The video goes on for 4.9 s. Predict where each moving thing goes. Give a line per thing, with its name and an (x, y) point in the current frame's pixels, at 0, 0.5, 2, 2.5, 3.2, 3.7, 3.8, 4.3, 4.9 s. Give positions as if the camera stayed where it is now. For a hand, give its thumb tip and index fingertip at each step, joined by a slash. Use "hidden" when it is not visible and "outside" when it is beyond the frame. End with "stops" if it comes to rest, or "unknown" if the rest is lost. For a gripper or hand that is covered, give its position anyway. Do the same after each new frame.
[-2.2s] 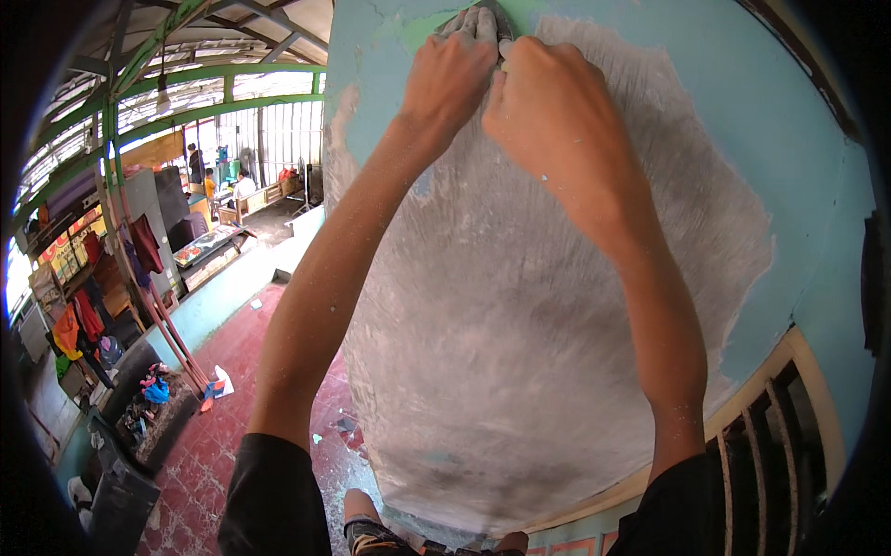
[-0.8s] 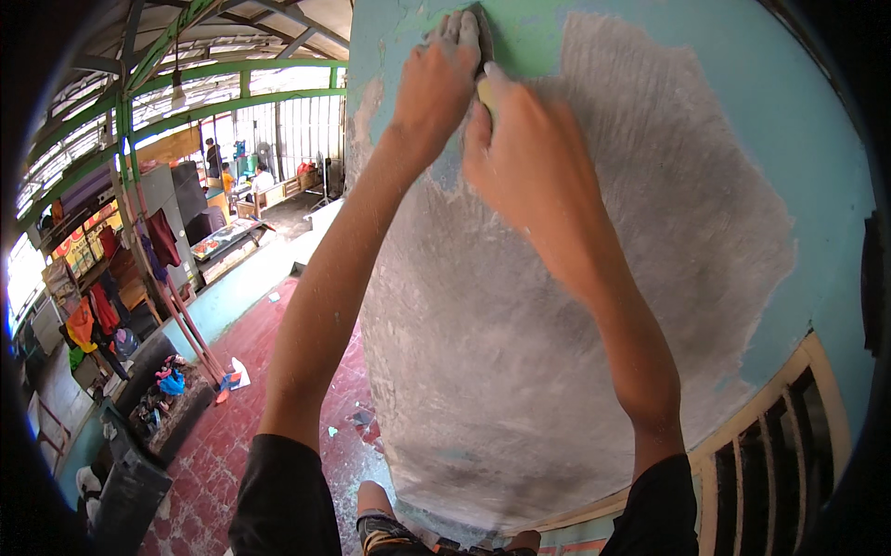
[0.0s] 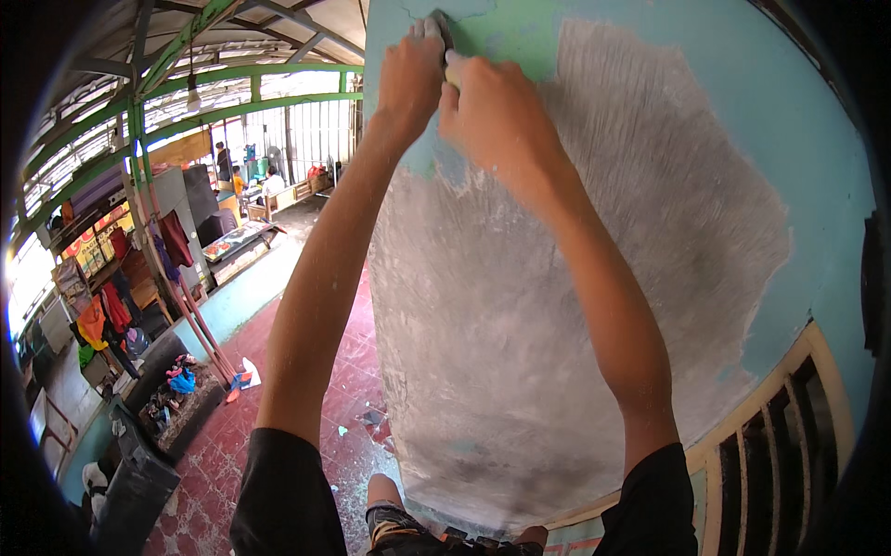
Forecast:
metal paint scraper with yellowish handle: (447, 53) (488, 55) (507, 39) (502, 41) (494, 32) (492, 24) (483, 20) (459, 35) (471, 58)
left hand: (436, 59)/(430, 37) (468, 46)/(464, 22) (491, 37)/(488, 24) (484, 42)/(483, 22) (483, 27)/(467, 11) (484, 25)/(468, 6) (480, 18)/(465, 4) (437, 31)/(425, 13) (452, 57)/(444, 40)
right hand: (456, 90)/(460, 74) (490, 93)/(491, 81) (522, 68)/(533, 83) (510, 66)/(522, 86) (504, 64)/(505, 63) (502, 43)/(510, 47) (505, 37)/(513, 44) (481, 51)/(480, 51) (483, 84)/(489, 88)

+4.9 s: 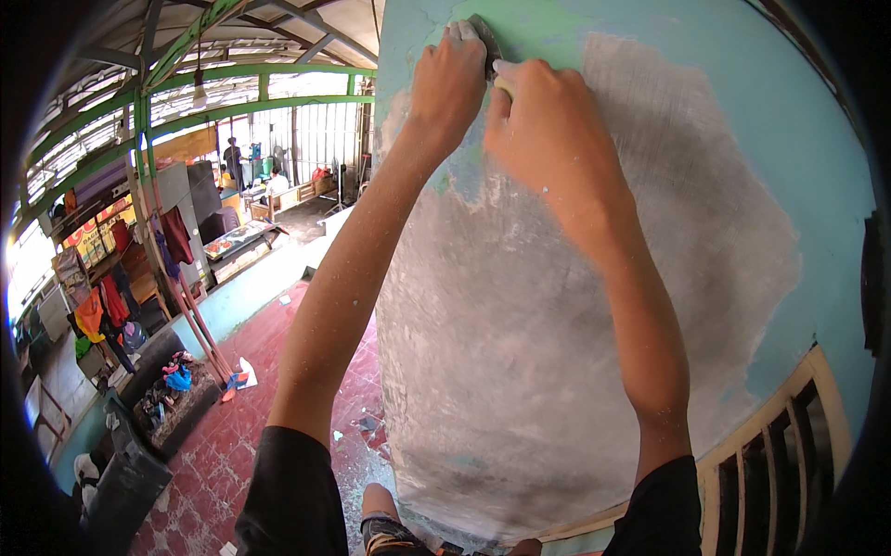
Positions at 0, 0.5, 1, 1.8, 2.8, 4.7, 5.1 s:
metal paint scraper with yellowish handle: (491, 67) (477, 36) (476, 45) (487, 85) (448, 76) (463, 102) (459, 74)
left hand: (470, 64)/(463, 46) (469, 38)/(460, 28) (456, 32)/(449, 8) (450, 74)/(446, 56) (427, 73)/(421, 62) (439, 99)/(439, 79) (453, 68)/(443, 56)
right hand: (505, 95)/(510, 99) (489, 59)/(498, 72) (483, 62)/(489, 66) (495, 112)/(498, 99) (465, 105)/(463, 86) (470, 134)/(477, 136) (471, 99)/(475, 91)

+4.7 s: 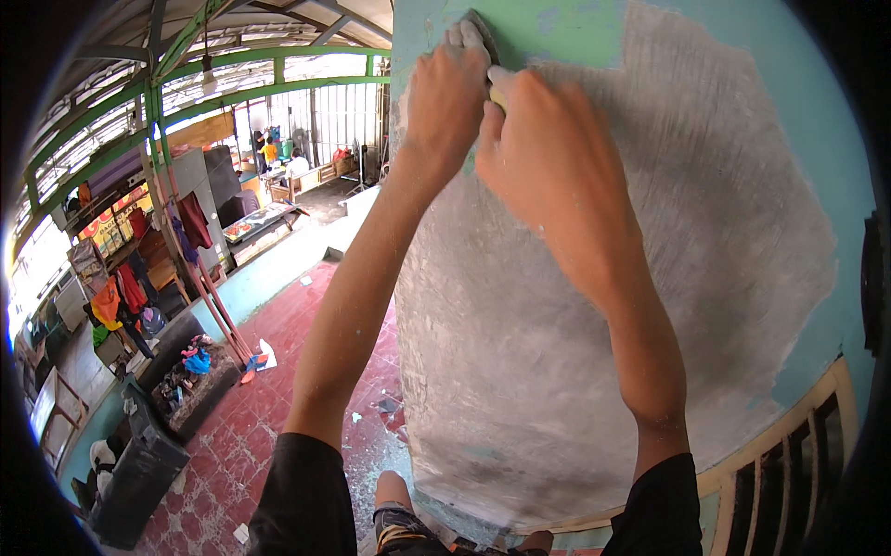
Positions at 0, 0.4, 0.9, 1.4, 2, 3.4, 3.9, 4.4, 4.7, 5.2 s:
metal paint scraper with yellowish handle: (491, 72) (486, 42) (510, 26) (470, 17) (476, 449) (511, 478) (600, 471) (204, 527) (305, 458) (471, 324)
left hand: (463, 70)/(463, 49) (478, 37)/(467, 24) (512, 45)/(485, 29) (459, 20)/(445, 8) (448, 450)/(441, 434) (499, 440)/(508, 427) (562, 454)/(578, 436) (556, 451)/(566, 443) (516, 418)/(531, 422) (441, 291)/(469, 277)
right hand: (500, 106)/(508, 110) (502, 68)/(506, 60) (541, 51)/(551, 65) (486, 38)/(494, 42) (490, 467)/(500, 471) (505, 504)/(503, 509) (592, 500)/(562, 512) outside/(293, 531) (358, 488)/(381, 473) (489, 377)/(501, 372)

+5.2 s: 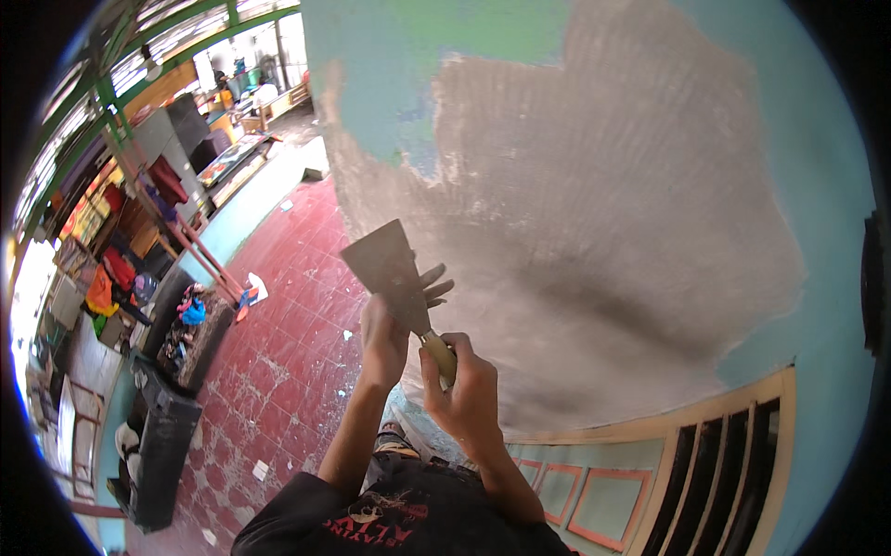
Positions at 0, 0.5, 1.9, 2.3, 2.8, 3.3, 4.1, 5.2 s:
metal paint scraper with yellowish handle: (409, 306) (392, 310) (446, 260) (439, 244) (444, 250) (476, 267) (482, 266) (447, 421)
left hand: (376, 289)/(410, 255) (369, 284)/(387, 266) (429, 217)/(454, 231) (421, 191)/(450, 199) (424, 202)/(446, 226) (456, 213)/(482, 231) (462, 212)/(485, 243) (433, 408)/(436, 417)
right hand: (426, 352)/(438, 344) (479, 362)/(514, 290) (434, 309)/(441, 270) (431, 291)/(452, 247) (434, 291)/(450, 248) (466, 313)/(478, 275) (472, 310)/(482, 274) (453, 434)/(456, 429)

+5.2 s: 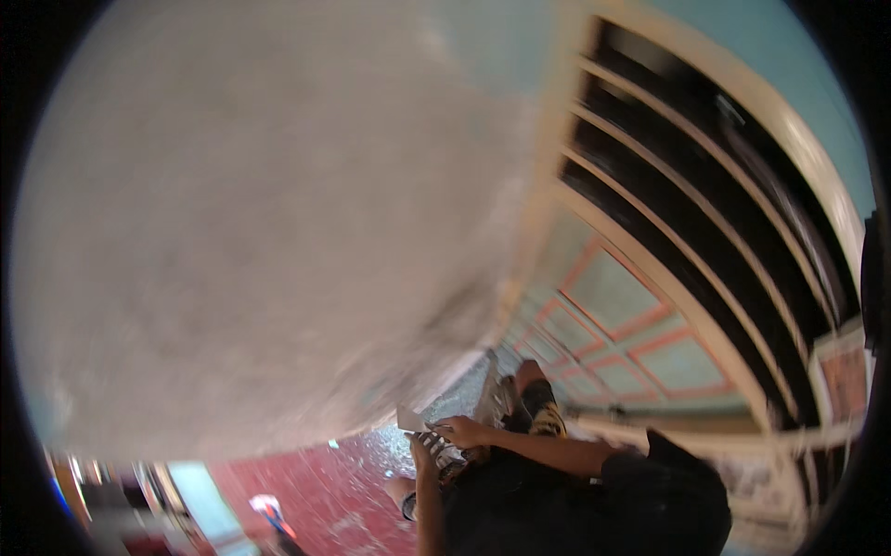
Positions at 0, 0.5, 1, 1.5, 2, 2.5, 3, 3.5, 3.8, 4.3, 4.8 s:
metal paint scraper with yellowish handle: (422, 425) (424, 414) (422, 424) (424, 425) (419, 416) (385, 380) (436, 345) (393, 357) (382, 370) (387, 368) (376, 372)
left hand: (402, 430)/(419, 427) (395, 425)/(410, 420) (412, 428)/(423, 423) (423, 428)/(434, 423) (420, 421)/(429, 418) (364, 371)/(376, 364) (402, 441)/(408, 435) (377, 469)/(381, 463) (413, 444)/(417, 438) (450, 431)/(449, 427) (448, 428)/(449, 426)
right hand: (433, 432)/(432, 423) (429, 423)/(427, 412) (427, 435)/(425, 425) (438, 438)/(443, 430) (439, 430)/(433, 418) (415, 421)/(399, 385) (456, 359)/(445, 348) (400, 373)/(410, 372) (391, 380)/(398, 377) stops

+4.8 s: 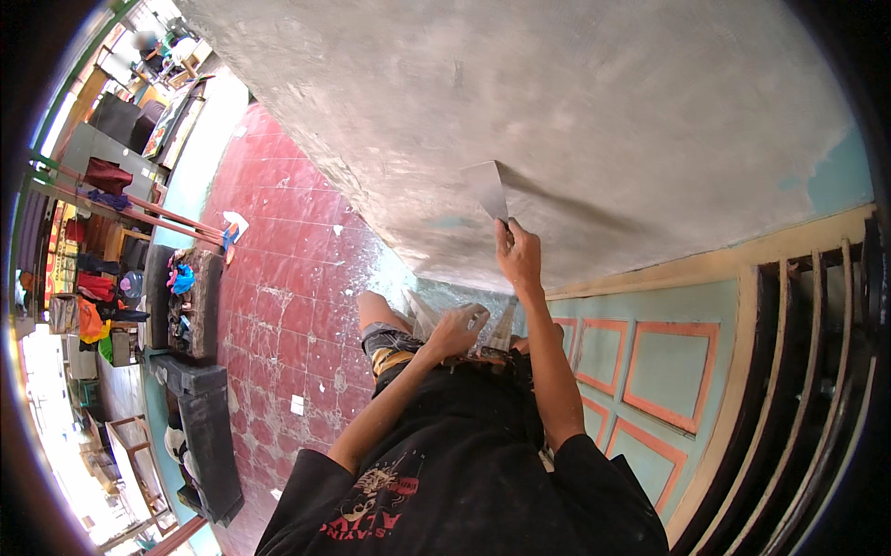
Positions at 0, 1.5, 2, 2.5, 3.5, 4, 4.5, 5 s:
metal paint scraper with yellowish handle: (500, 211) (357, 188) (347, 183) (333, 173) stops
left hand: (485, 314)/(484, 314) (490, 322)/(486, 306) (479, 306)/(474, 293) (340, 156)/(338, 169) (342, 164)/(337, 166) (341, 168)/(338, 171) (349, 174)/(346, 177) (340, 169)/(339, 175)
right hand: (498, 224)/(504, 232) (369, 207)/(369, 200) (354, 205)/(355, 192) (348, 198)/(344, 177) (355, 200)/(354, 184) (351, 192)/(345, 184) (358, 200)/(350, 196) (356, 197)/(347, 196)

